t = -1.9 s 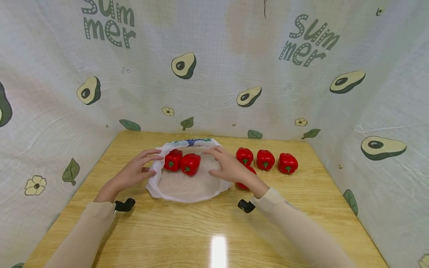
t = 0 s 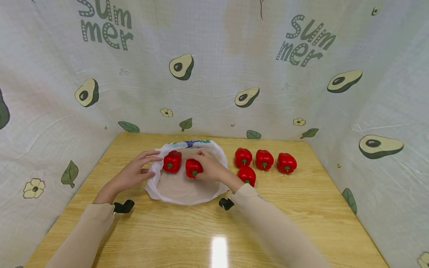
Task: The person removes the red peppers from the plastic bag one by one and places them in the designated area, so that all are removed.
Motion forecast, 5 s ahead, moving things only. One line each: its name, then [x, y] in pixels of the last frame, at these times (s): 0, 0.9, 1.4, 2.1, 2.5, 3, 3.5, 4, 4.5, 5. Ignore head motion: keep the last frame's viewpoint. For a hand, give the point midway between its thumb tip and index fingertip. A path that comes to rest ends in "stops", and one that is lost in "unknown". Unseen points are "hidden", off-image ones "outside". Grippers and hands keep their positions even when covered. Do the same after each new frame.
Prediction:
red bell pepper: [194, 168] [237, 164] [261, 166] [271, 177] [270, 179] stops
right hand: [191, 169] [235, 166] [260, 168] [271, 179] [270, 181] [269, 184] [270, 184] [268, 179] [232, 164] [195, 164]

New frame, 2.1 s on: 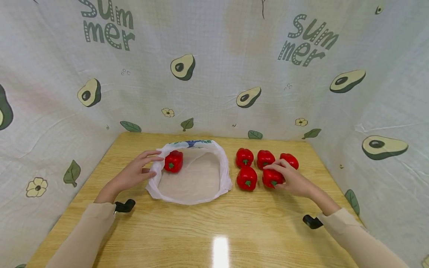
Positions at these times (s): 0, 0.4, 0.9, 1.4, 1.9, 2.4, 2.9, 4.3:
right hand: [273, 180] [272, 182] [271, 184] [272, 185] [269, 179] [233, 164] [196, 164] [173, 162]

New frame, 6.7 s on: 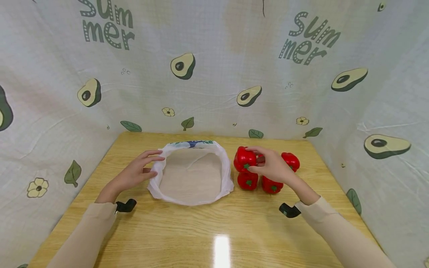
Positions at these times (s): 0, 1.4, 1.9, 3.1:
red bell pepper: [245, 160] [297, 175] [296, 183] [296, 186]
right hand: [249, 161] [304, 178] [303, 185] [304, 187]

